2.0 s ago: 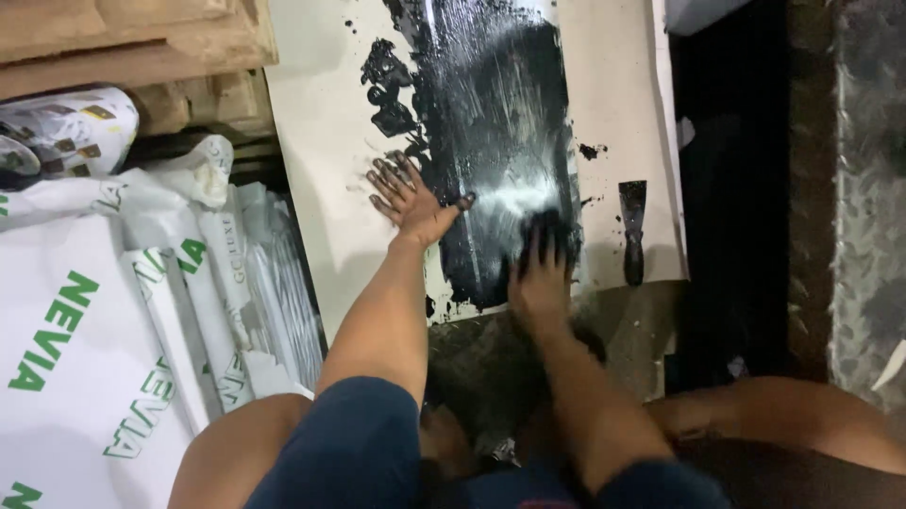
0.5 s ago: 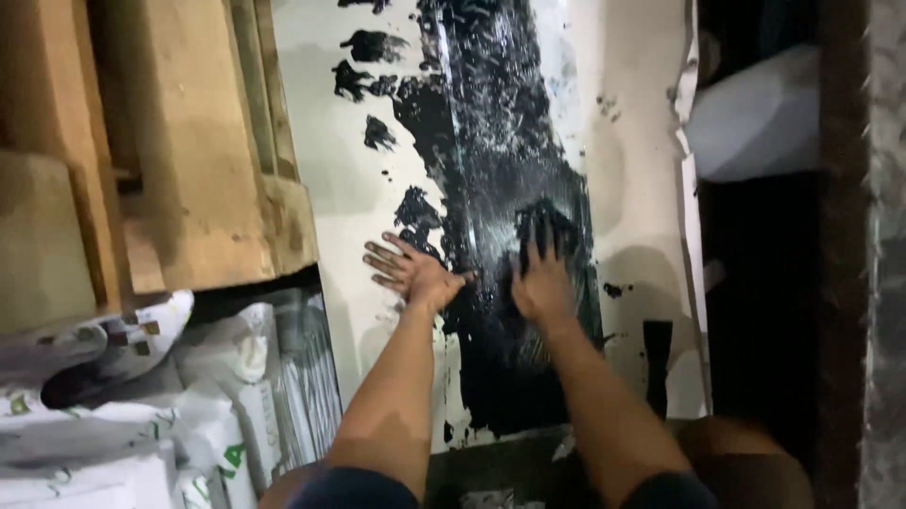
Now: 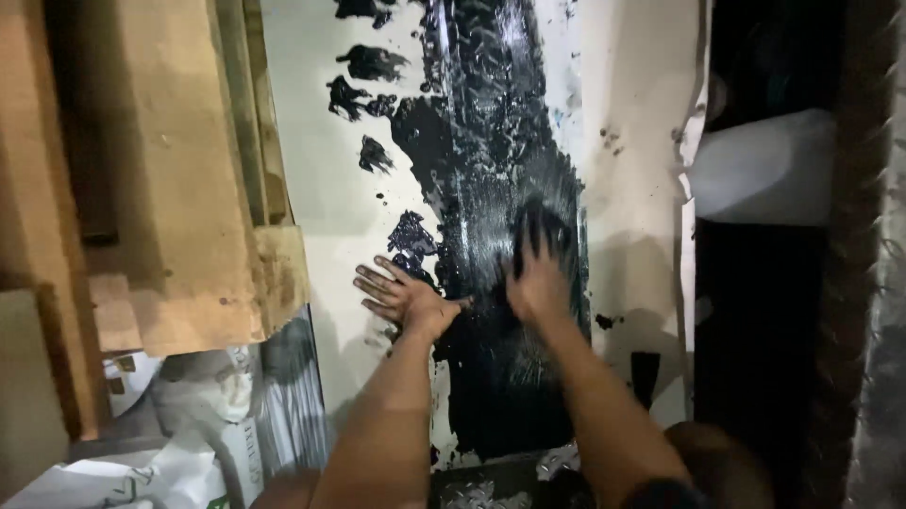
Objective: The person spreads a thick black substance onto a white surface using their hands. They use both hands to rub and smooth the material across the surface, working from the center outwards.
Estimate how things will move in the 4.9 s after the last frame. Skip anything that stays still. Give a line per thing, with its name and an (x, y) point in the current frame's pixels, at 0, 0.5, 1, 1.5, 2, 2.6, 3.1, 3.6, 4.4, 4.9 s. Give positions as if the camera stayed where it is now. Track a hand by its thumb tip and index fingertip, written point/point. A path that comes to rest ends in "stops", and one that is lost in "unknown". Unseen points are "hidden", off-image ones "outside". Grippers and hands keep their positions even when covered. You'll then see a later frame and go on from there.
black ink-soaked rag: (539, 235) (543, 216) (535, 176) (541, 147) (543, 114) (490, 132) (484, 165) (488, 184) (490, 115) (489, 86)
right hand: (510, 261)/(528, 226) (508, 241)/(527, 207) (503, 204)/(522, 166) (504, 182)/(526, 151) (505, 160)/(523, 135) (459, 169)/(472, 140) (463, 189)/(472, 157) (462, 200)/(470, 168) (464, 141)/(490, 115) (490, 152)/(477, 93)

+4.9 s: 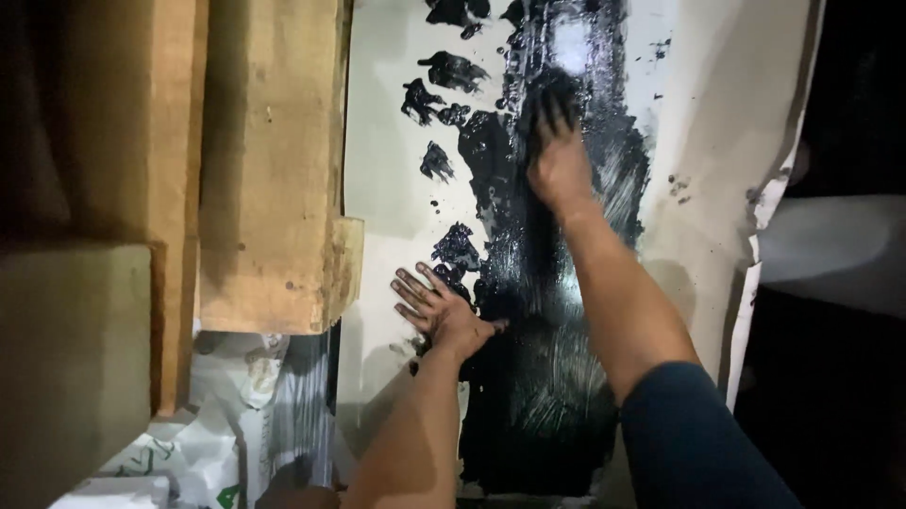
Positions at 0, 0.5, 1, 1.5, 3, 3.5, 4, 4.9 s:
black ink-soaked rag: (552, 103) (544, 130) (541, 120) (550, 164) (547, 182) (550, 166) (562, 144) (626, 116)
left hand: (498, 327)/(416, 265) (495, 328)/(414, 269) (501, 324)/(414, 262) (503, 324)/(418, 260) (500, 328)/(423, 266) (499, 322)/(418, 262) (498, 327)/(420, 262) (481, 309)/(412, 256)
right hand: (542, 169)/(539, 109) (535, 194)/(531, 149) (533, 162)/(547, 129) (533, 199)/(533, 162) (559, 209)/(542, 167) (546, 193)/(526, 153) (552, 194)/(550, 151) (590, 161)/(601, 133)

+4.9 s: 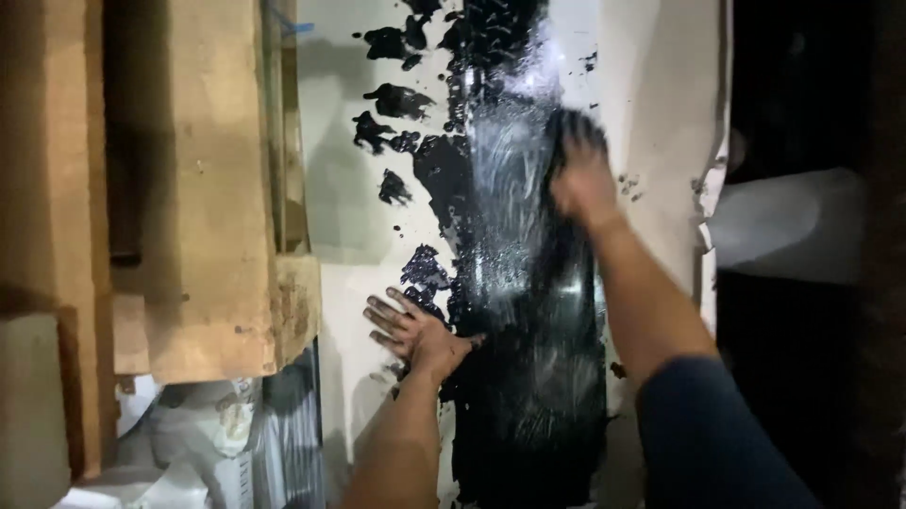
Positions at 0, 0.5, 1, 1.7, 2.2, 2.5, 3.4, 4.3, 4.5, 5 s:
black ink-soaked rag: (578, 136) (575, 128) (535, 207) (570, 129) (557, 130) (571, 145) (574, 142) (565, 141) (546, 223) (541, 267)
left hand: (458, 334)/(384, 288) (471, 346)/(385, 295) (478, 339)/(386, 288) (475, 337)/(386, 284) (479, 340)/(392, 289) (470, 338)/(392, 281) (465, 343)/(390, 286) (471, 339)/(392, 290) (479, 345)/(393, 293) (478, 342)/(389, 294)
right hand: (548, 181)/(557, 153) (543, 175)/(554, 142) (524, 221)/(525, 189) (547, 185)/(557, 153) (529, 178)/(537, 156) (555, 180)/(559, 162) (539, 192)/(551, 163) (537, 178)/(551, 158) (531, 238)/(542, 209) (521, 283)/(536, 248)

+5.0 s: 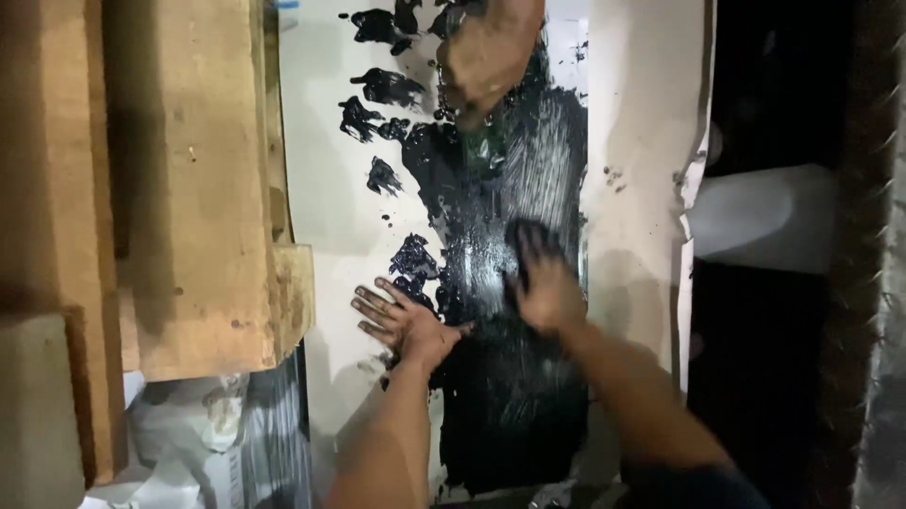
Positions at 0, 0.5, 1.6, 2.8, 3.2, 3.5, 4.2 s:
black ink-soaked rag: (531, 246) (540, 240) (491, 202) (489, 119) (488, 114) (496, 187) (503, 141)
left hand: (468, 324)/(375, 276) (461, 330)/(374, 278) (443, 303)/(370, 272) (462, 325)/(375, 280) (462, 331)/(375, 277) (462, 326)/(374, 271) (445, 322)/(369, 272)
right hand: (511, 263)/(526, 227) (526, 260)/(530, 221) (468, 219)/(473, 191) (486, 166)/(477, 127) (487, 168)/(473, 117) (476, 219)/(479, 182) (486, 194)/(492, 152)

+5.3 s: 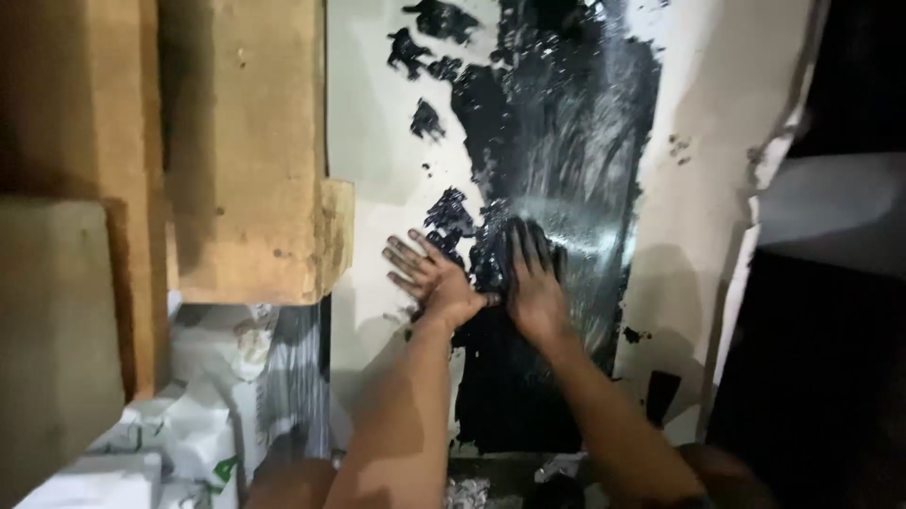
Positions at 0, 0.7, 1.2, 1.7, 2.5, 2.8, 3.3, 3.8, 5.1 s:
black ink-soaked rag: (532, 249) (592, 158) (602, 154) (605, 218) (531, 329) (520, 265) (589, 315) (599, 326) (589, 334)
long ink-covered metal plate: (569, 181) (569, 181) (569, 181) (569, 181) (569, 181) (569, 181) (569, 181) (569, 181) (569, 199)
left hand: (478, 297)/(411, 231) (462, 285)/(404, 233) (470, 288)/(406, 243) (483, 276)/(413, 216) (471, 269)/(406, 221) (480, 267)/(412, 216) (449, 247)/(406, 216) (468, 260)/(405, 210) (461, 258)/(405, 208)
right hand: (516, 269)/(517, 219) (572, 187)/(582, 149) (573, 188)/(586, 160) (582, 243)/(605, 217) (514, 357)/(529, 313) (517, 296)/(525, 260) (577, 334)/(613, 311) (600, 351)/(620, 321) (595, 365)/(609, 328)

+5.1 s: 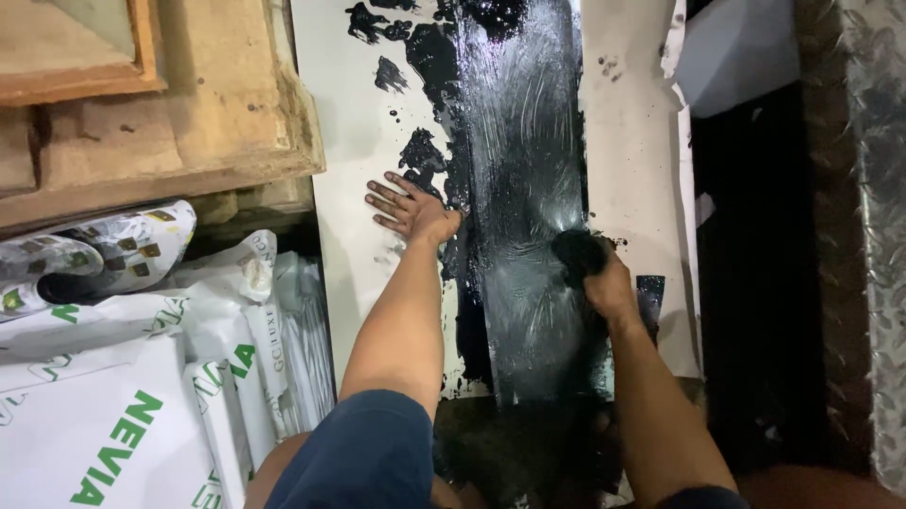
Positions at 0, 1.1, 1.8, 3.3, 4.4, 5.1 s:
black ink-soaked rag: (579, 253) (558, 281) (552, 277) (520, 58) (512, 24) outside
long ink-covered metal plate: (531, 148) (507, 165) (522, 129) stops
left hand: (446, 217)/(385, 175) (449, 208)/(376, 175) (449, 207)/(373, 171) (466, 177)/(389, 142) (458, 214)/(369, 193) (459, 201)/(373, 199)
right hand: (590, 274)/(595, 240) (552, 307)/(562, 280) (618, 271)/(657, 252) (510, 87)/(505, 57) (497, 66)/(489, 29) outside

